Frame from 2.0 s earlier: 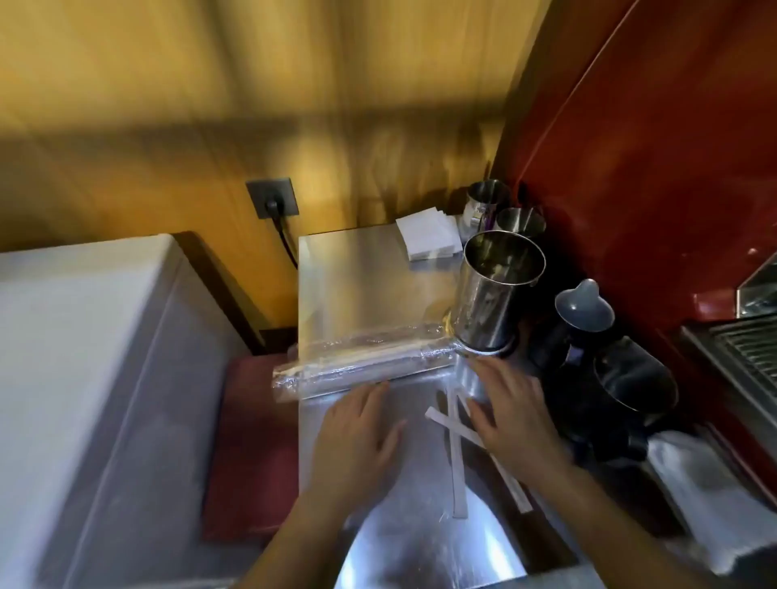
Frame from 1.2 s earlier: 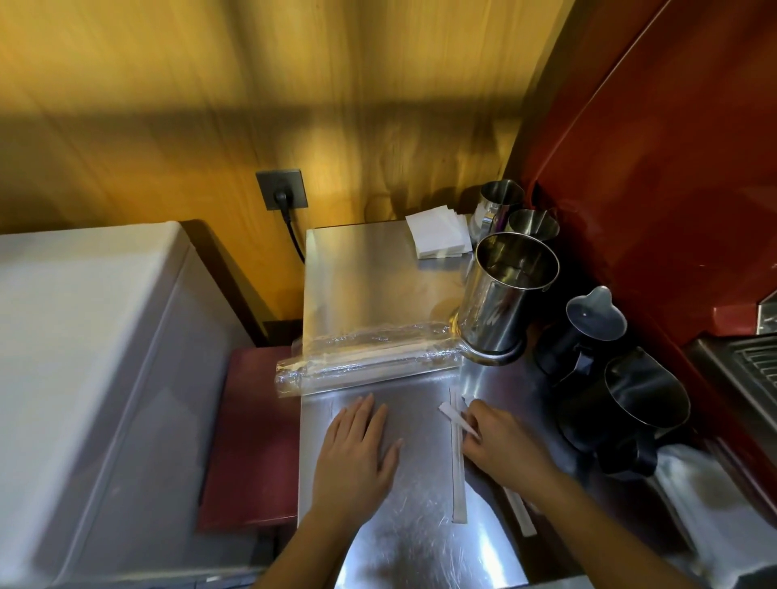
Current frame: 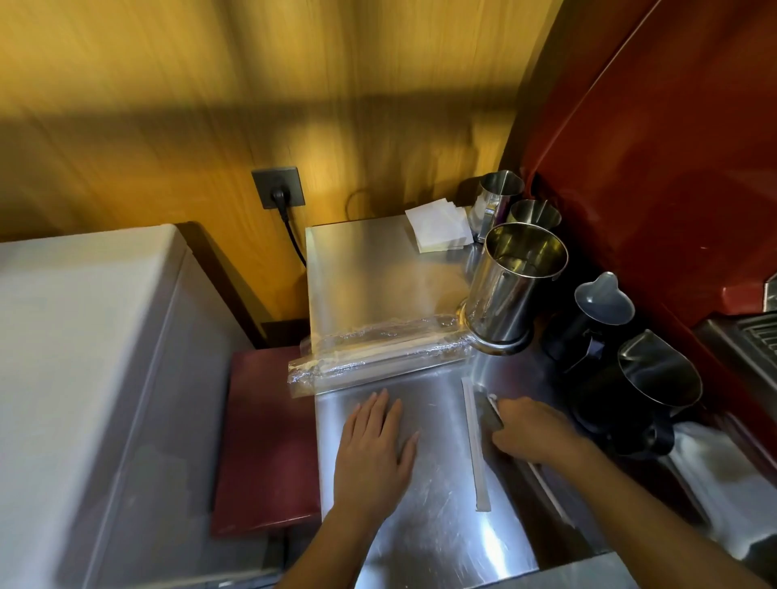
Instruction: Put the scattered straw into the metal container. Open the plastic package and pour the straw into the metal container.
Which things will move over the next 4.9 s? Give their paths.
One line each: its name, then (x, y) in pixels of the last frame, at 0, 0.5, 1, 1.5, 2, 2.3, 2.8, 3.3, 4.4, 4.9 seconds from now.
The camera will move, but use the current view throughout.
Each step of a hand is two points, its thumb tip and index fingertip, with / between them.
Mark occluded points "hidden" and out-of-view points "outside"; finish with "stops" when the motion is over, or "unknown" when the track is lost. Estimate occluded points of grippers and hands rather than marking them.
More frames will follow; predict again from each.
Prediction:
pair of paper-wrapped straws: (531, 464) (540, 261) (518, 236) hidden hidden hidden hidden hidden hidden hidden
single paper-wrapped straw: (476, 444) (476, 444) (476, 444) (476, 444) (514, 448) (511, 439) (546, 232) (515, 261) hidden hidden
bundle of paper-wrapped straws: (381, 361) (381, 361) (381, 361) (381, 361) (381, 361) (381, 361) (381, 361) (381, 361) (383, 364) (385, 382)
left hand: (412, 436)/(398, 409) (410, 438)/(398, 416) (411, 442)/(398, 421) (411, 441)/(398, 417) (410, 436)/(398, 411) (409, 439)/(395, 409) (409, 438)/(397, 410) (411, 447)/(400, 416) (370, 389)/(375, 369) (393, 402)/(376, 394)
right hand: (501, 427)/(502, 415) (525, 254)/(521, 264) (509, 263)/(521, 265) (482, 322)/(479, 328) (477, 403)/(480, 395) (483, 389)/(486, 385) (575, 195)/(566, 189) (516, 243)/(515, 247) (405, 369)/(400, 345) (401, 398)/(405, 372)

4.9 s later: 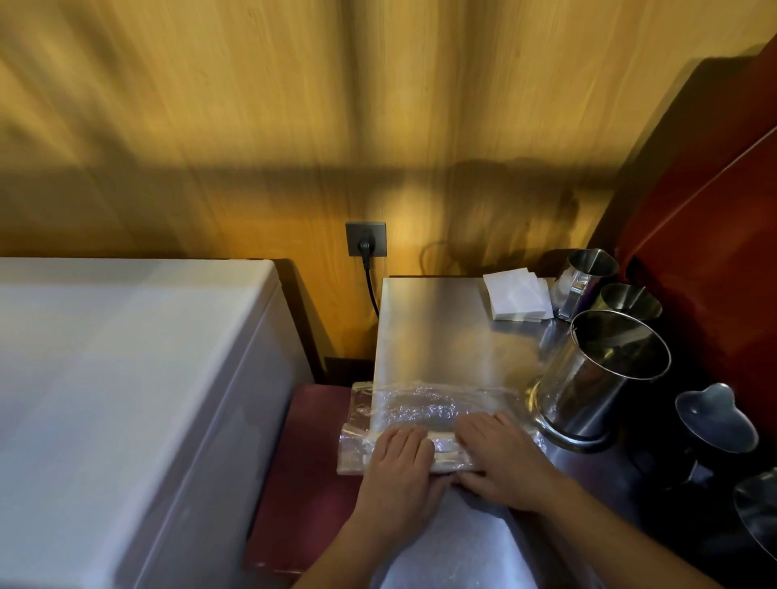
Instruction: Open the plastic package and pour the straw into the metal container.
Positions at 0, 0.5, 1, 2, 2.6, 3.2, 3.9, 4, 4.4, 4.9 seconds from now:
clear plastic bag: (435, 431) (440, 440) (438, 440) (415, 447) (419, 426) (421, 430) (449, 433) (449, 430) (439, 410) (423, 429)
bundle of paper-wrapped straws: (439, 451) (448, 465) (448, 475) (434, 506) (432, 533) (446, 547) (433, 544) (435, 544) (438, 522) (434, 517)
left hand: (446, 477)/(429, 463) (438, 510)/(440, 469) (430, 515)/(440, 485) (417, 552)/(436, 493) (462, 558)/(441, 520) (469, 537)/(457, 499) (461, 316)/(467, 325) (459, 309)/(460, 320) (456, 300)/(449, 267) (557, 348)/(566, 342)
right hand: (455, 474)/(463, 446) (449, 477)/(446, 447) (460, 448)/(462, 446) (453, 405)/(459, 404) (462, 347)/(479, 353) (462, 332)/(479, 330) (492, 342)/(495, 318) (502, 341)/(519, 287) (515, 375)/(517, 385) (519, 376)/(508, 385)

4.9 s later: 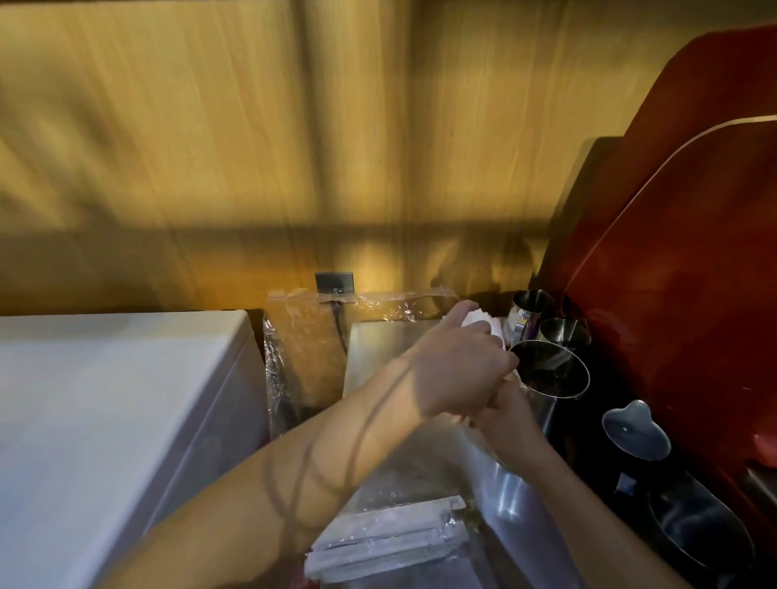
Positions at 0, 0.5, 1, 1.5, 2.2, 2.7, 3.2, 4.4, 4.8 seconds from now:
clear plastic bag: (376, 455) (361, 401) (367, 352) (422, 406) (429, 414) (425, 403) (417, 401) (387, 384) (397, 380)
bundle of paper-wrapped straws: (386, 539) (393, 507) (418, 434) (522, 449) (519, 443) (510, 449) (532, 441) (441, 416) (425, 431)
left hand: (485, 372)/(493, 366) (431, 299)/(437, 305) (395, 248)/(388, 259) (357, 330)/(359, 326) (471, 346)/(468, 357) (481, 339)/(474, 349) (422, 329)/(420, 340) (407, 314)/(403, 324) (423, 313)/(419, 322)
right hand: (463, 402)/(451, 410) (457, 429)/(458, 435) (493, 398)/(489, 404) (534, 372)/(534, 380) (569, 399)/(571, 386) (559, 416)/(559, 403) (574, 380)/(571, 378) (527, 334)/(516, 340) (539, 337)/(527, 344)

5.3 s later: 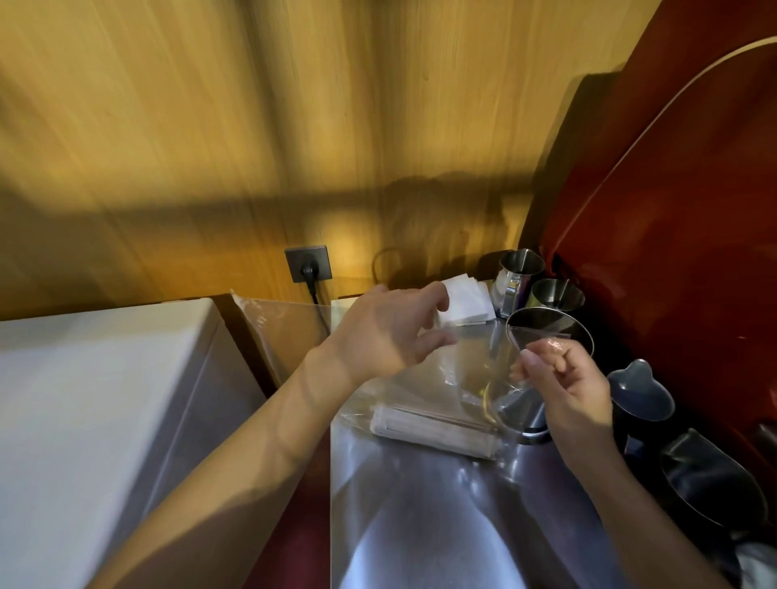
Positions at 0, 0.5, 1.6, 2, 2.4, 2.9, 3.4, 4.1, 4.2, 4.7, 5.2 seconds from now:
clear plastic bag: (407, 383) (439, 340) (682, 231) outside outside (653, 230) (570, 230) (575, 233) (575, 222) (556, 199) (540, 197)
bundle of paper-wrapped straws: (437, 431) (459, 411) (663, 362) outside outside (654, 345) (592, 329) (600, 320) (601, 315) (593, 303) (586, 307)
left hand: (461, 327)/(447, 309) (485, 276)/(468, 288) (766, 84)/(726, 102) outside outside (588, 126)/(589, 137) (479, 165)/(481, 180) (470, 239)/(473, 218) (456, 233)/(461, 229) (439, 215)/(451, 212) (437, 214)/(440, 213)
right hand: (522, 353)/(526, 351) (525, 377)/(532, 359) outside outside outside outside (739, 266)/outside (708, 262)/(709, 273) (710, 241)/(709, 253) (718, 170)/(723, 191) (670, 222)/(671, 215)

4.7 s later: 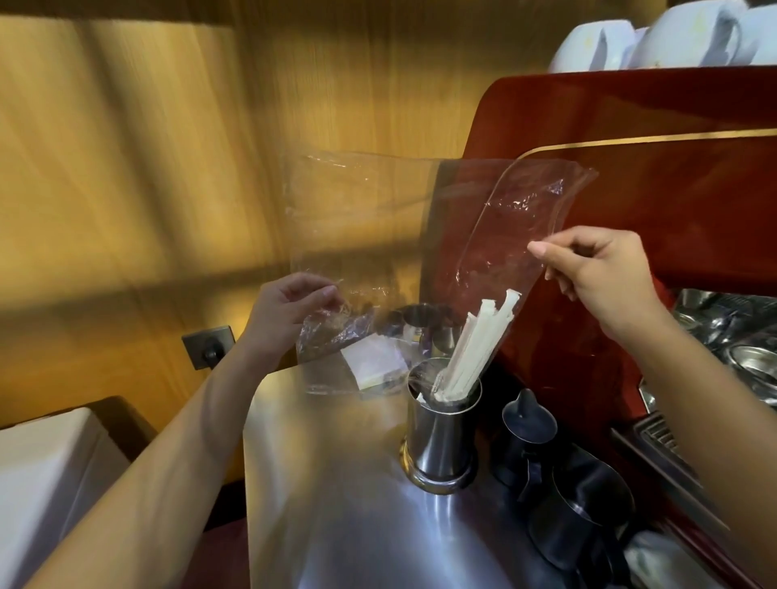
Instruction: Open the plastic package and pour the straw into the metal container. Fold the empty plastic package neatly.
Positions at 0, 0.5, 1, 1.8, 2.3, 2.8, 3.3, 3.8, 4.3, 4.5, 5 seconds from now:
clear plastic bag: (425, 270) (414, 268) (412, 237) (399, 252) (390, 313) (357, 376) (361, 362) (366, 459) (343, 459) (335, 460) (299, 507)
bundle of paper-wrapped straws: (475, 350) (472, 353) (470, 352) (452, 404) stops
left hand: (332, 291)/(341, 288) (330, 290)/(333, 289) (327, 276)/(329, 278) (305, 251)/(313, 268) (254, 264)/(265, 290) (239, 344)/(248, 362) (225, 379)/(247, 366) (211, 434)/(215, 440) (237, 450)/(219, 393) (239, 466)/(212, 390) (244, 434)/(289, 365)
right hand: (528, 241)/(535, 256) (511, 279)/(510, 274) (511, 243)/(521, 250) (514, 218)/(513, 226) (486, 228)/(490, 241) (451, 344)/(444, 336) (461, 349)/(448, 338) (459, 364)/(453, 367) (419, 388)/(406, 350) (413, 388)/(402, 346) (358, 417)/(329, 373)

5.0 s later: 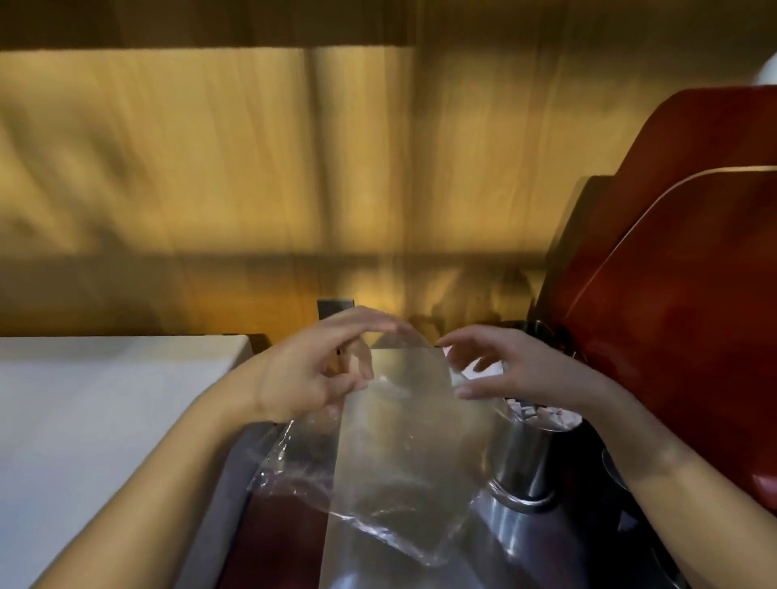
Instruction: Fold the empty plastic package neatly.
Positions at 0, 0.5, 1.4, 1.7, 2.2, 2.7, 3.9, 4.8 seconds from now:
clear plastic bag: (388, 443) (410, 393) (404, 421) (412, 422) (416, 470) (412, 489) (401, 507) (399, 450)
left hand: (360, 373)/(407, 325) (267, 311)/(352, 327) (362, 409)/(362, 412) (353, 412)/(356, 413) (321, 426)/(354, 411) (317, 461)/(329, 474) (376, 488)/(374, 488) (382, 459)/(376, 440)
right hand: (451, 391)/(434, 349) (467, 377)/(465, 372) (475, 408)/(470, 411) (478, 404)/(475, 400) (481, 413)/(475, 406) (464, 426)/(463, 415) (426, 499)/(434, 464) (415, 452)/(416, 434)

